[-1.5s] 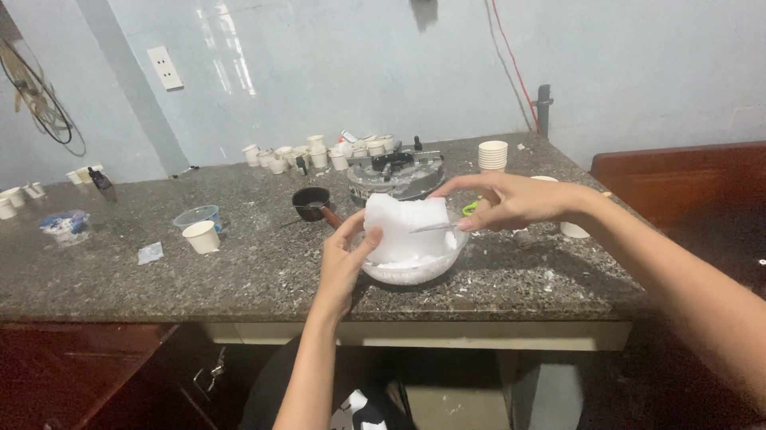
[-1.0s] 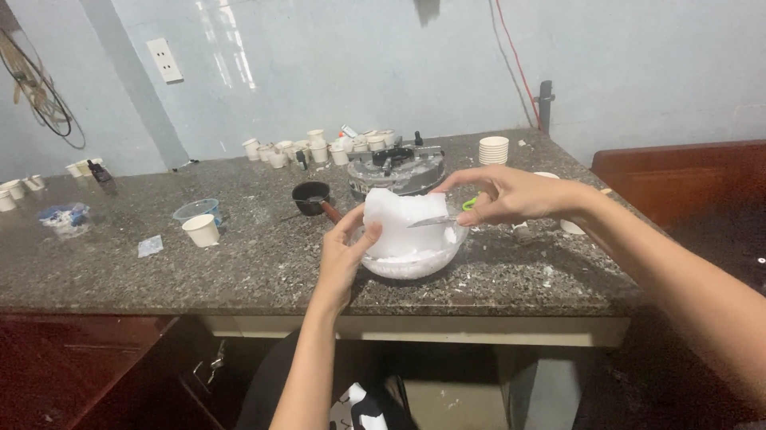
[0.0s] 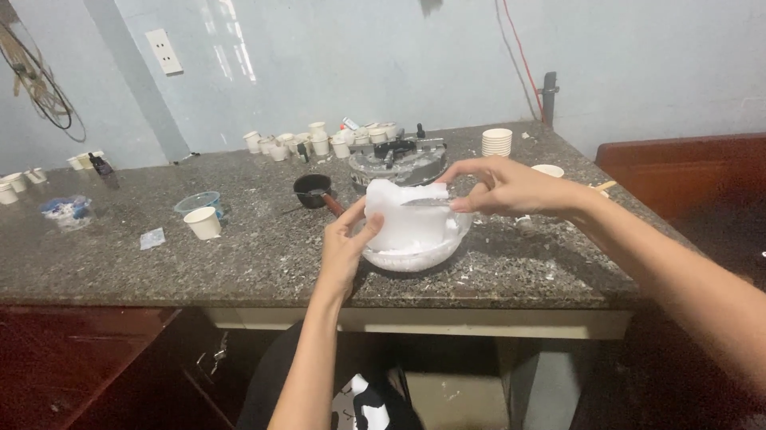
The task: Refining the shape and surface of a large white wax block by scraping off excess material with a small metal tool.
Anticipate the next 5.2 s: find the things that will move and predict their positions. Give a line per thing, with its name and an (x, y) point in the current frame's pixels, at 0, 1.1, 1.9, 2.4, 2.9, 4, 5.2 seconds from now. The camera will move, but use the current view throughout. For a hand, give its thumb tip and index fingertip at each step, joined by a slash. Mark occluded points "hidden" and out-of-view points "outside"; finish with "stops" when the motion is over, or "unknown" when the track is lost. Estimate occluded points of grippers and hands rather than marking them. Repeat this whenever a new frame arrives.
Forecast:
knife with yellow handle: (448, 203) (444, 191) (548, 216) (549, 218) (445, 174) (447, 201) (440, 194)
right hand: (451, 207)/(437, 195) (438, 192)/(438, 182) (446, 204)/(425, 176) (449, 206)/(425, 178) (463, 179)/(458, 177) (450, 204)/(437, 189) (441, 197)/(435, 188)

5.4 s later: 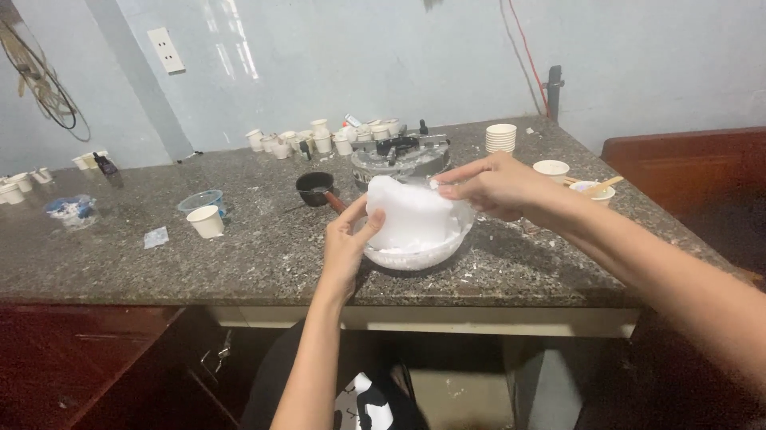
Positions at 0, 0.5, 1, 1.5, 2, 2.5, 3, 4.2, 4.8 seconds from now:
knife with yellow handle: (440, 189) (443, 179) (448, 192) (452, 204) (461, 204) (457, 205) (454, 203) (444, 194) (449, 186)
right hand: (440, 192)/(438, 182) (440, 185)/(438, 173) (447, 182)/(445, 165) (450, 195)/(440, 174) (464, 205)/(445, 182) (462, 214)/(434, 188) (463, 208)/(438, 192) (448, 201)/(438, 188) (445, 192)/(440, 170)

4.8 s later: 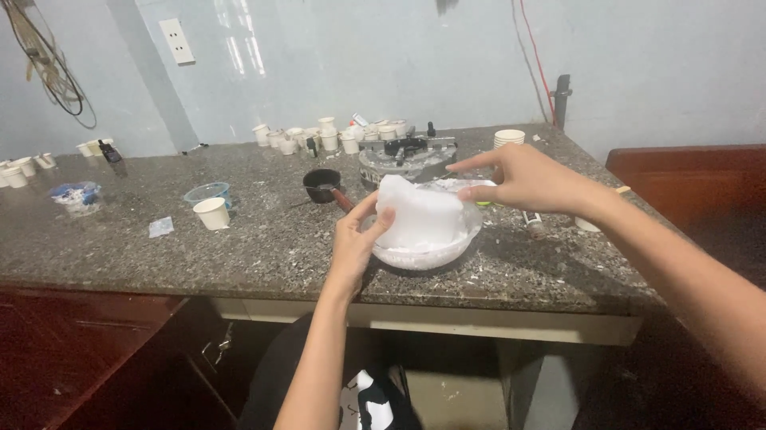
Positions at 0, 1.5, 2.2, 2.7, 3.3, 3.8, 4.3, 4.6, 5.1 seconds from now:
knife with yellow handle: (460, 188) (466, 209) (466, 214) (464, 211) (468, 220) (463, 213) (457, 209) stops
right hand: (456, 194)/(451, 171) (470, 212)/(448, 186) (464, 219)/(440, 192) (462, 217)/(438, 193) (472, 224)/(448, 200) (468, 222)/(445, 190) (463, 217)/(442, 193) stops

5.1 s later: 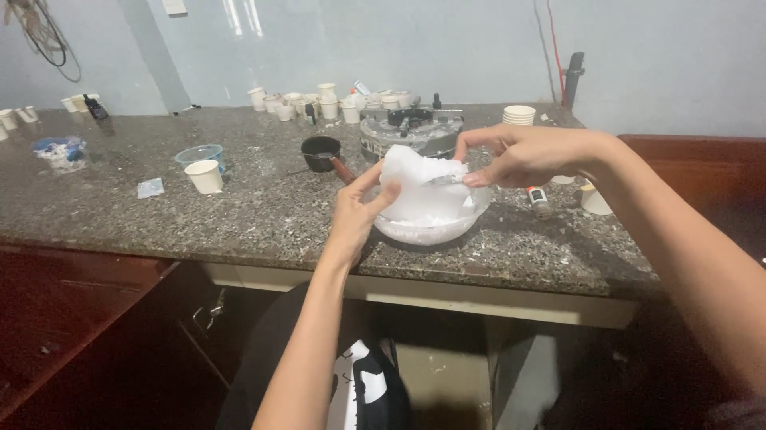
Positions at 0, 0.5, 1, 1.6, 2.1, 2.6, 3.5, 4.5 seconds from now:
large white wax block: (423, 186) (423, 187) (424, 185) (422, 184) (423, 182) (424, 183) (409, 169) (410, 151)
knife with yellow handle: (461, 179) (460, 179) (469, 175) (466, 175) (493, 179) (537, 162) (507, 156) (494, 156)
left hand: (408, 183)/(394, 155) (406, 183)/(391, 156) (408, 181)/(394, 155) (405, 173)/(395, 155) (401, 171)/(395, 157) (405, 168)/(391, 151) (404, 155)/(371, 141) (414, 132)/(369, 119)
right hand: (468, 187)/(448, 169) (467, 187)/(450, 170) (477, 177)/(458, 170) (449, 181)/(442, 146) (486, 192)/(463, 149) (475, 133)/(459, 150) (476, 145)/(475, 146) (479, 178)/(484, 182)

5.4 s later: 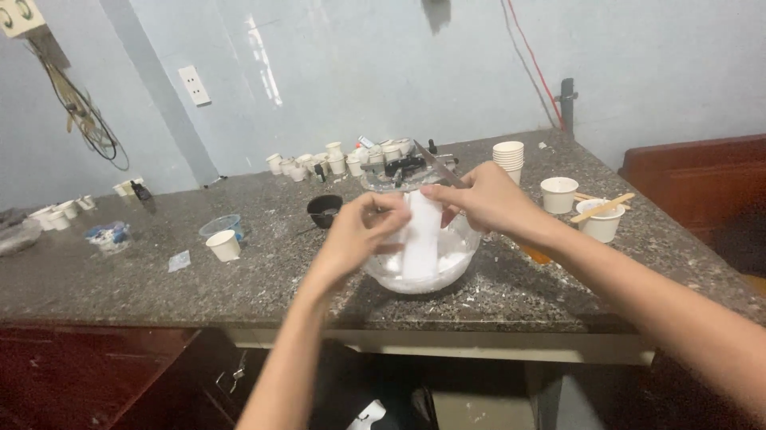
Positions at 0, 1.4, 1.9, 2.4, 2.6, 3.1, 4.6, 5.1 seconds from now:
large white wax block: (421, 233) (390, 201) (397, 239) stops
knife with yellow handle: (464, 189) (476, 211) (461, 183) (446, 172) (445, 193) (429, 227) stops
left hand: (420, 218)/(405, 207) (391, 194)/(353, 177) (414, 236)/(371, 213) (409, 238)/(378, 213) (410, 238)/(381, 213) (405, 238)/(379, 215) (408, 241)/(381, 216) (410, 242)/(384, 218)
right hand: (429, 193)/(447, 219) (461, 227)/(468, 231) (447, 183)/(475, 212) (442, 177)/(452, 192) (447, 188)/(446, 197) (435, 230)/(425, 201) (440, 228)/(429, 208) (435, 230)/(431, 212)

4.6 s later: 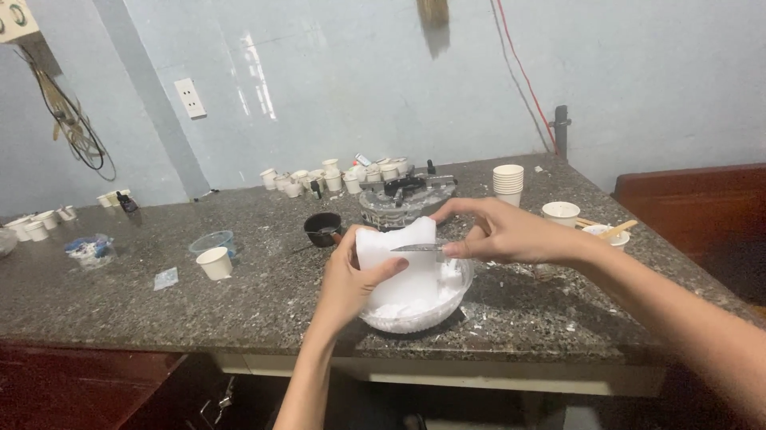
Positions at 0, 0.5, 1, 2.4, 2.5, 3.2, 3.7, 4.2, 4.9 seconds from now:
right hand: (447, 252)/(434, 231) (441, 254)/(436, 235) (434, 248)/(432, 230) (432, 247)/(432, 233) (433, 246)/(432, 232) (440, 246)/(439, 236) (446, 248)/(438, 236) (443, 248)/(439, 237) (439, 247)/(435, 238)

